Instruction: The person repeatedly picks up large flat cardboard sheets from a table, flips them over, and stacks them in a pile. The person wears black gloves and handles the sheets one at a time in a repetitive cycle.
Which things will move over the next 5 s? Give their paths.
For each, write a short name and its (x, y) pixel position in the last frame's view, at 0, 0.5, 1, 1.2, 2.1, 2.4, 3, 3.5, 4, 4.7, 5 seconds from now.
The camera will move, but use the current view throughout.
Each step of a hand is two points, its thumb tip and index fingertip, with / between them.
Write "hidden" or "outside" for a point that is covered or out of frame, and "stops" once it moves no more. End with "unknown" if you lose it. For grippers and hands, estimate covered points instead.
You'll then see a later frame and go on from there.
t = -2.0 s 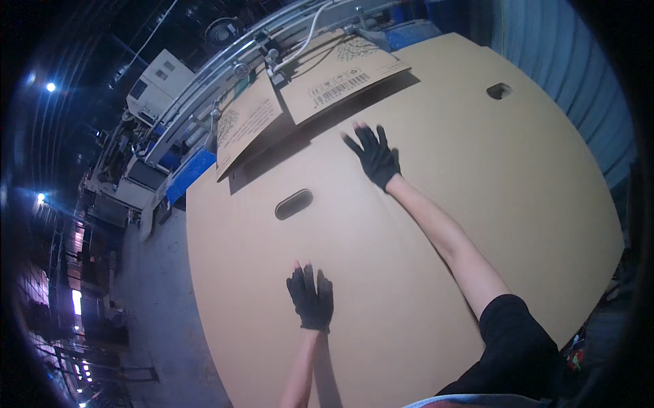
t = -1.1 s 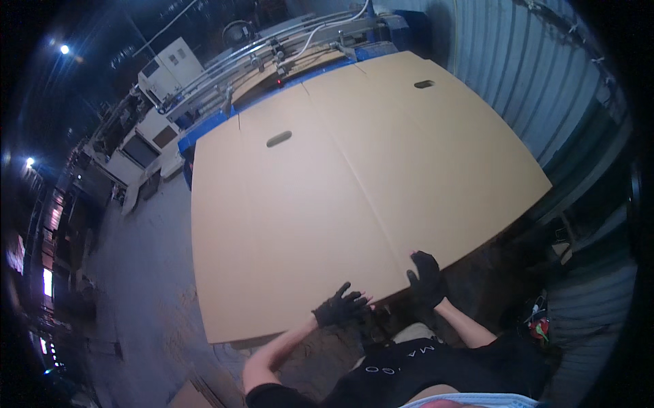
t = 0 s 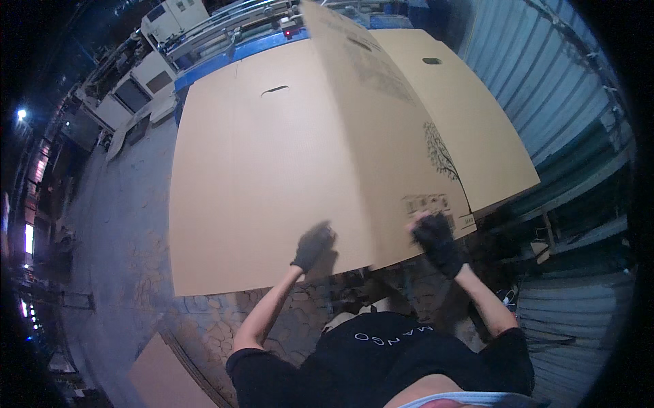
printed cardboard box sheet: (322, 153) (320, 143) (320, 136) (318, 135) (320, 187) (296, 178) (323, 163) (319, 148) (316, 173) (331, 174) (325, 178)
left hand: (330, 236)/(332, 228) (302, 131)/(310, 141) (299, 95)/(307, 99) (301, 96)/(313, 94) (226, 275)/(216, 278) (180, 296)/(184, 288) (311, 270)/(330, 256) (311, 263)/(324, 253) (299, 256)/(313, 239) (331, 260)/(343, 250) (327, 257)/(341, 249)
right hand: (425, 242)/(416, 228) (422, 189)/(422, 173) (426, 156)/(428, 145) (428, 156)/(428, 146) (391, 249)/(379, 238) (395, 247)/(383, 240) (389, 248)/(378, 242) (421, 237)/(410, 228) (432, 232)/(418, 223) (426, 227)/(417, 221) (424, 227)/(415, 222)

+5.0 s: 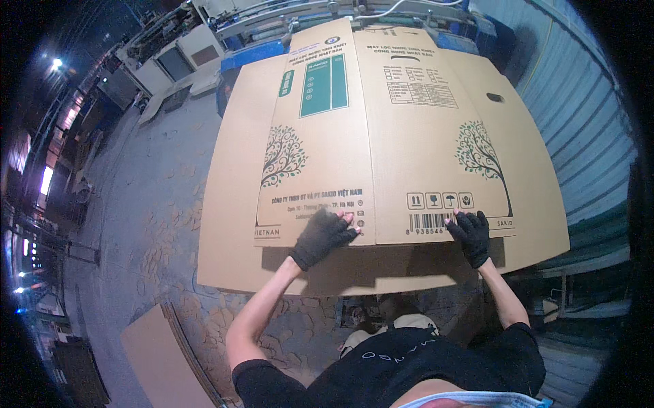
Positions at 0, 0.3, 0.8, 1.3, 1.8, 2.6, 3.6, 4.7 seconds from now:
printed cardboard box sheet: (366, 122) (370, 156) (391, 156) (387, 209) (394, 214) (396, 305) (396, 305) hidden
printed cardboard box sheet: (378, 267) (378, 267) (378, 267) (378, 267) (378, 267) (378, 267) outside outside
left hand: (339, 235)/(360, 228) (334, 229)/(353, 220) (335, 227)/(354, 218) (338, 225)/(352, 216) (314, 304)/(306, 287) (290, 374)/(284, 363) outside outside
right hand: (459, 229)/(450, 220) (455, 221)/(446, 210) (457, 219)/(448, 207) (449, 227)/(445, 213) (415, 225)/(408, 207) (374, 372)/(374, 369) outside outside

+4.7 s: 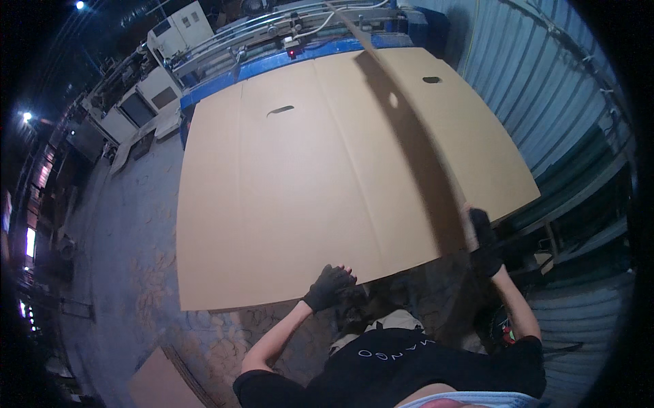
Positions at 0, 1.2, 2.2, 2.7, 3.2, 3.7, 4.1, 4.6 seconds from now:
printed cardboard box sheet: (337, 163) (330, 154) (333, 202) (297, 195) (320, 172) (321, 168) (312, 168) (323, 175)
left hand: (346, 286)/(355, 275) (309, 123)/(323, 123) (280, 260)/(277, 257) (159, 301)/(157, 294) (322, 284)/(338, 268) (316, 285)/(332, 267) (262, 286)/(258, 274) (246, 231)/(234, 229)
right hand: (471, 239)/(472, 214) (438, 177)/(440, 168) (394, 269)/(382, 255) (396, 267)/(383, 258) (387, 265)/(374, 258) (441, 233)/(444, 220) (420, 258)/(420, 261) (425, 199)/(418, 202)

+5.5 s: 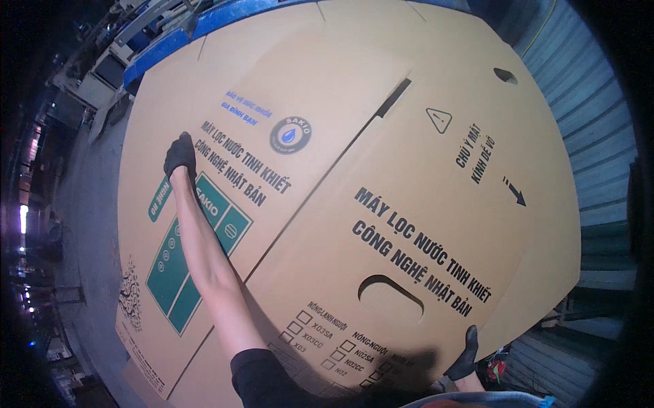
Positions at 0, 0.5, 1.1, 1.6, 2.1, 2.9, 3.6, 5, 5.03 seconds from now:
printed cardboard box sheet: (276, 260) (282, 259) (251, 317) (245, 338) outside (338, 379) outside outside outside
left hand: (185, 132)/(184, 142) (189, 135)/(187, 141) (167, 351)/(156, 351) (218, 397)/(220, 384) (180, 364)/(172, 355) (184, 360)/(202, 355) (188, 381)/(186, 370) (187, 359)/(202, 362) (186, 359)/(202, 363)
right hand: (474, 329)/(450, 316) (471, 326)/(453, 313) (434, 357)/(444, 328) (446, 323)/(452, 304) (491, 383)/(505, 369) (512, 338)/(513, 327) (517, 364)/(525, 352) outside outside

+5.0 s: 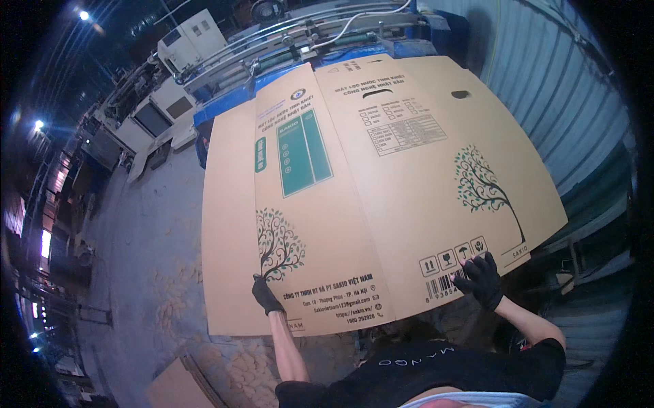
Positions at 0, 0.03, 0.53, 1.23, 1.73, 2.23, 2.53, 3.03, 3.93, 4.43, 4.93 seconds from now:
printed cardboard box sheet: (358, 189) (356, 188) (354, 194) (359, 216) (358, 252) (355, 267) (358, 259) (369, 282) (369, 282) hidden hidden
printed cardboard box sheet: (516, 163) (516, 163) (516, 163) (516, 163) (516, 163) (516, 163) (516, 163) (516, 163) (516, 163) outside outside
left hand: (255, 273)/(267, 277) (254, 273)/(267, 277) (258, 256)/(259, 259) (285, 293)/(292, 282) (291, 285)/(286, 288) (309, 321)/(297, 312) (318, 362)/(304, 352) (328, 395)/(318, 385) outside outside unknown
right hand: (465, 281)/(454, 278) (464, 280)/(453, 278) (454, 274)/(444, 267) (453, 259)/(443, 252) (405, 290)/(398, 280) (370, 297)/(360, 288) (373, 287)/(358, 279) (356, 315)/(350, 309) outside unknown

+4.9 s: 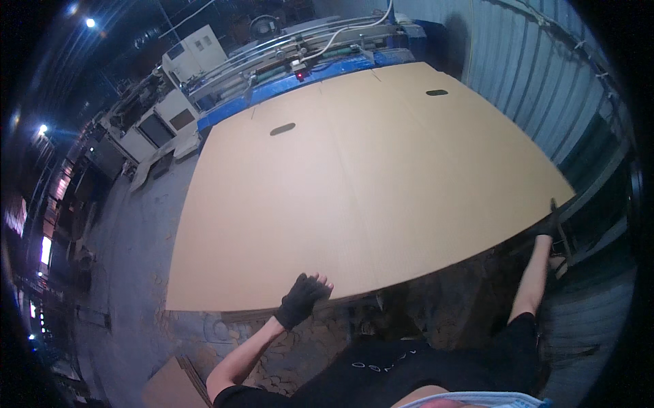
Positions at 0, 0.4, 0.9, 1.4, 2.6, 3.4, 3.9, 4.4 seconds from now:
printed cardboard box sheet: (347, 178) (350, 182) (338, 183) (337, 173) (350, 224) (329, 196) (343, 185) (349, 208)
left hand: (317, 294)/(333, 284) (352, 300)/(365, 287) (325, 242)/(330, 239) (316, 138)/(323, 148) (323, 242)/(324, 239) (239, 298)/(225, 295) (334, 289)/(345, 278) (325, 290)/(342, 277)
right hand: (553, 198)/(549, 194) (522, 222)/(517, 210) (415, 279)/(406, 271) (451, 182)/(456, 178) (413, 253)/(413, 233) (405, 271)/(394, 261) (413, 267)/(401, 256) (423, 261)/(409, 254)

